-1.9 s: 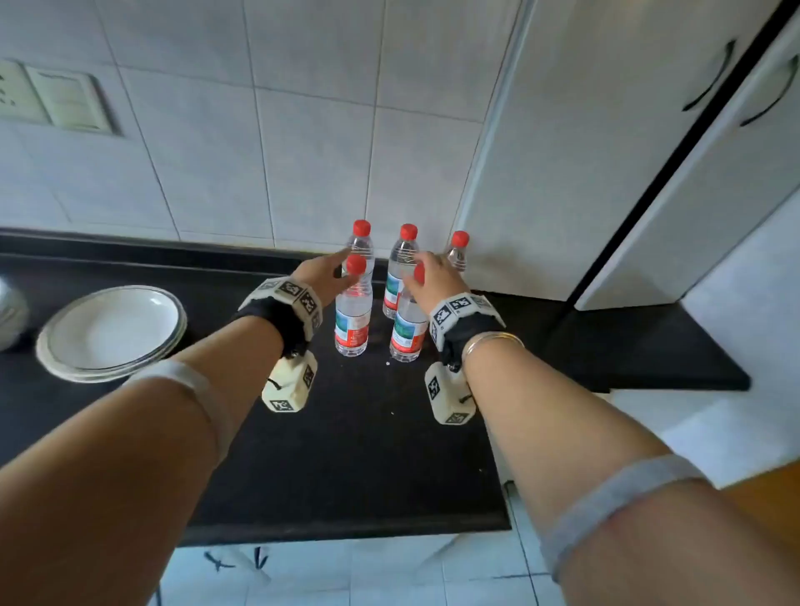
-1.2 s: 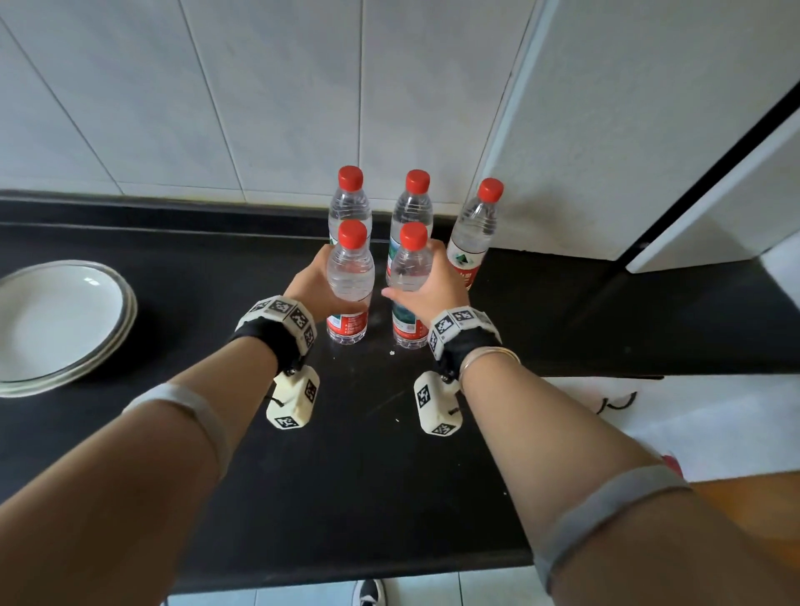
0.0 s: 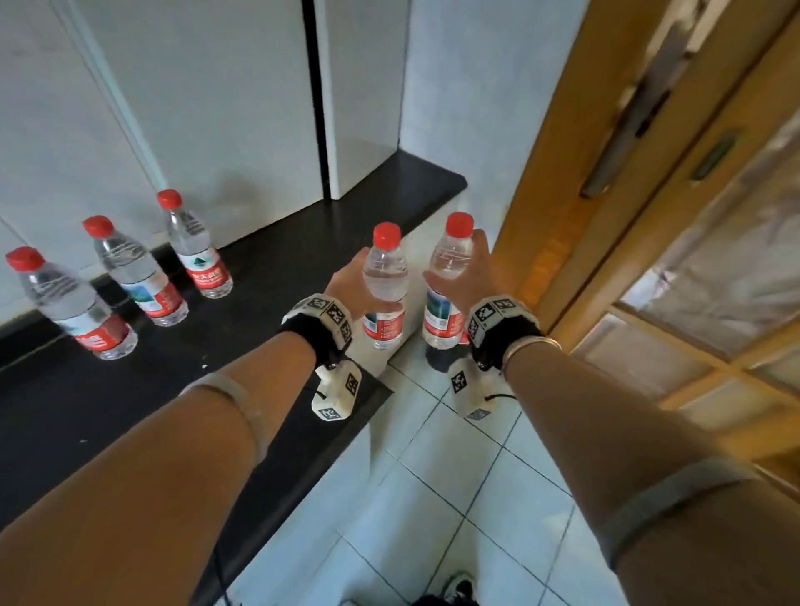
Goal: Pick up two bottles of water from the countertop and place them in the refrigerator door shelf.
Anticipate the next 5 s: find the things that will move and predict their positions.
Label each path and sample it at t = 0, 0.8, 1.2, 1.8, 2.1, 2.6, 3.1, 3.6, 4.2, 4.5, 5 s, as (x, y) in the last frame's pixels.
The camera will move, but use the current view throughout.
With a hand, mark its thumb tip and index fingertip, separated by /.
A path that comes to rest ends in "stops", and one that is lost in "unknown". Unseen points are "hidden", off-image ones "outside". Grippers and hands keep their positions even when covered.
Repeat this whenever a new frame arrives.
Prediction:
red-capped water bottle: (385, 287) outside outside outside outside outside outside outside outside outside outside
red-capped water bottle: (449, 282) outside outside outside outside outside outside outside outside outside outside
left hand: (405, 303)/(387, 263) outside outside outside outside outside outside outside outside outside outside
right hand: (425, 267)/(462, 232) outside outside outside outside outside outside outside outside outside outside

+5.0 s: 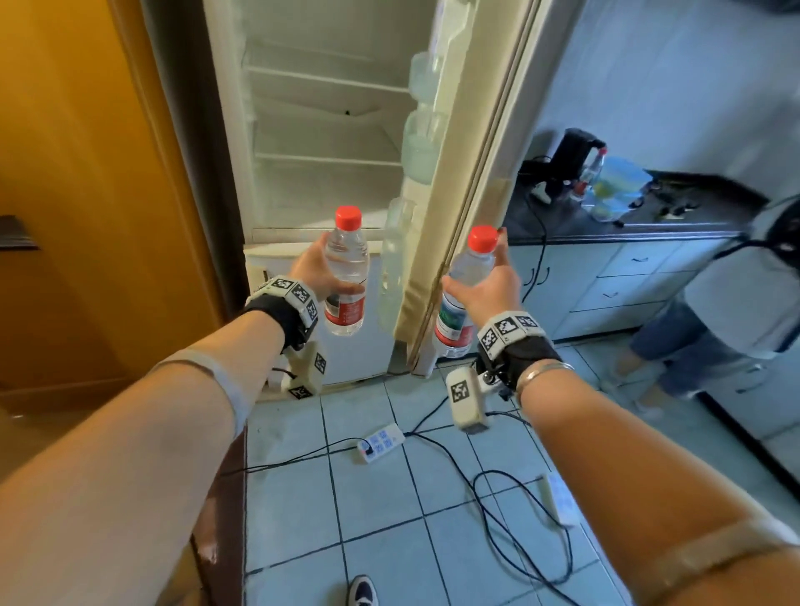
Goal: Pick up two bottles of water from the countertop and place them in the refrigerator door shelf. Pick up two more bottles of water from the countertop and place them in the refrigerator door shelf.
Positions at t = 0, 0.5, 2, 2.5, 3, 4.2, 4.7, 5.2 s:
red-capped water bottle: (346, 272) (390, 273) (437, 191) (441, 192) (431, 206) (439, 203) stops
red-capped water bottle: (465, 294) (534, 294) (477, 215) (466, 214) (456, 222) stops
white upper refrigerator door: (469, 156) (530, 171) (551, 164) stops
left hand: (368, 290)/(349, 246) (411, 290)/(395, 248) (450, 203)/(441, 176) (450, 201)/(446, 181) (440, 207)/(431, 193) (429, 192)/(423, 195) (426, 208)/(421, 215) (475, 330)/(466, 335)
right hand: (442, 279)/(487, 236) (519, 274)/(568, 242) (458, 201)/(479, 192) (451, 201)/(470, 200) (443, 204)/(462, 203) (450, 206)/(475, 202) (456, 218)/(472, 217) (499, 339)/(499, 343)

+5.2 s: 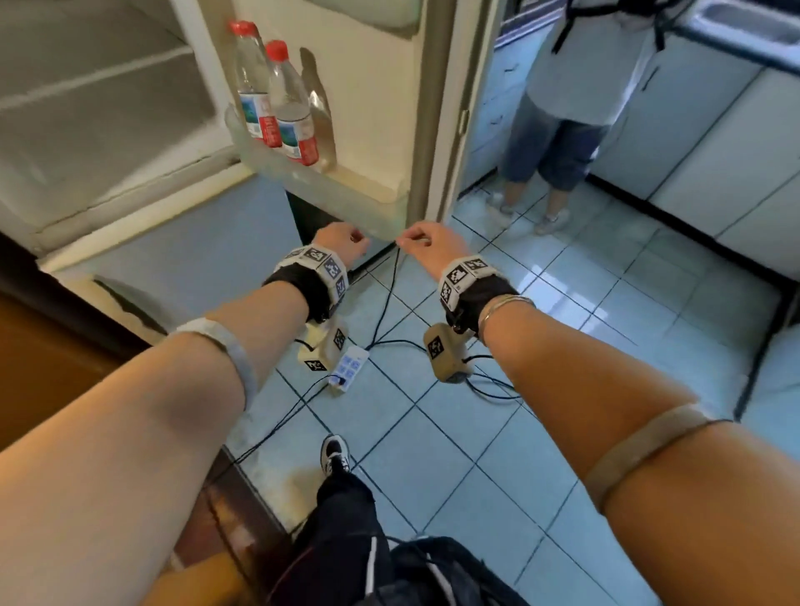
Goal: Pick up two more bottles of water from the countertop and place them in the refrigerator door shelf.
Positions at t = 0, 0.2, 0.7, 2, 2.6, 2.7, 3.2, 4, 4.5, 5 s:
left hand: (369, 238)/(363, 246) (467, 278)/(457, 284) (765, 338)/(750, 339) outside outside outside outside outside outside outside
right hand: (397, 238)/(401, 241) (499, 280)/(500, 282) outside outside outside outside outside outside unknown

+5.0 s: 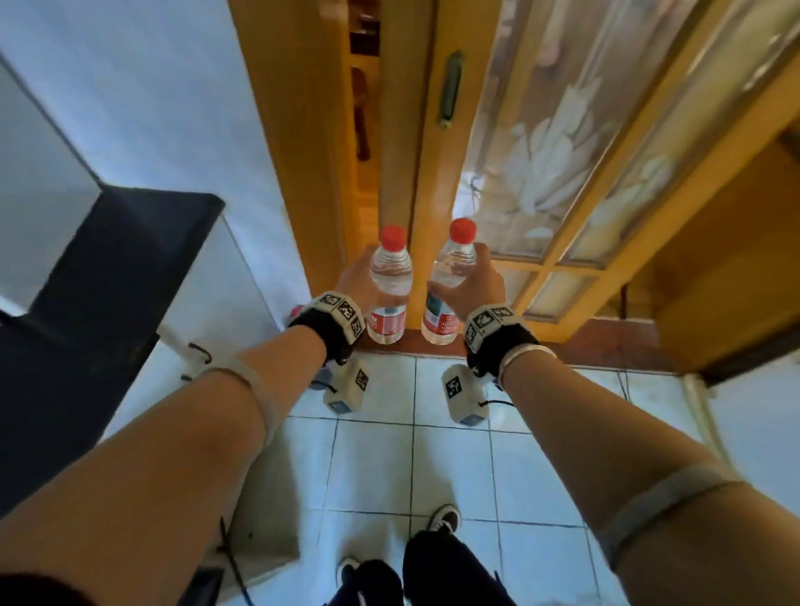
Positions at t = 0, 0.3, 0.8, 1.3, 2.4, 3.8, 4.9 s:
red-capped water bottle: (390, 286) (503, 257) (656, 229) (784, 240) outside outside outside
red-capped water bottle: (450, 282) (572, 268) (739, 253) outside outside outside outside
left hand: (413, 298)/(395, 259) (527, 272)/(517, 231) (690, 238)/(683, 200) outside outside outside outside
right hand: (427, 283)/(465, 247) (550, 264)/(592, 241) (721, 242)/(769, 232) outside outside outside outside

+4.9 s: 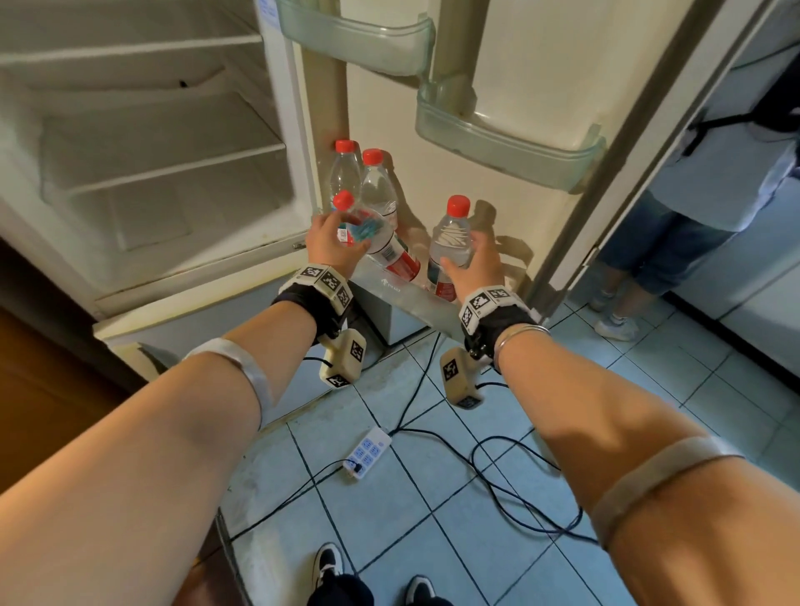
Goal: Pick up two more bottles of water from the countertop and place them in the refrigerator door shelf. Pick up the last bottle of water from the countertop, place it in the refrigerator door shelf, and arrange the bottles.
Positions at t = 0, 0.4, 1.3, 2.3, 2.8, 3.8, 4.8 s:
left hand: (368, 242)/(358, 225) (379, 302)/(371, 289) (774, 561)/(776, 541) unknown
right hand: (441, 256)/(467, 235) (443, 303)/(454, 293) outside unknown

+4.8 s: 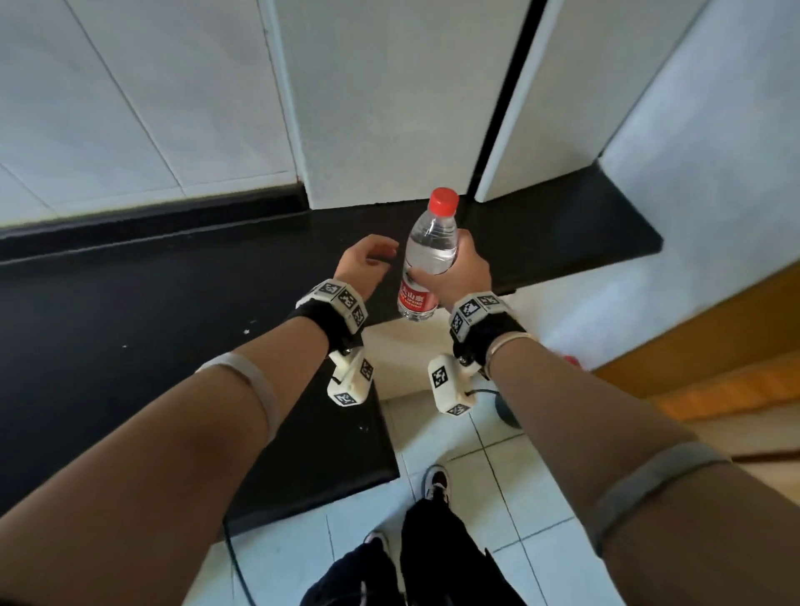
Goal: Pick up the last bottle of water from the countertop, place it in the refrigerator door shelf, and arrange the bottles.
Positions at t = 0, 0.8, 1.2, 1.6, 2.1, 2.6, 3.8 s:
red-capped water bottle: (428, 256) outside outside hidden hidden hidden hidden
left hand: (384, 268)/(395, 248) outside outside outside unknown
right hand: (407, 266)/(439, 241) outside outside unknown

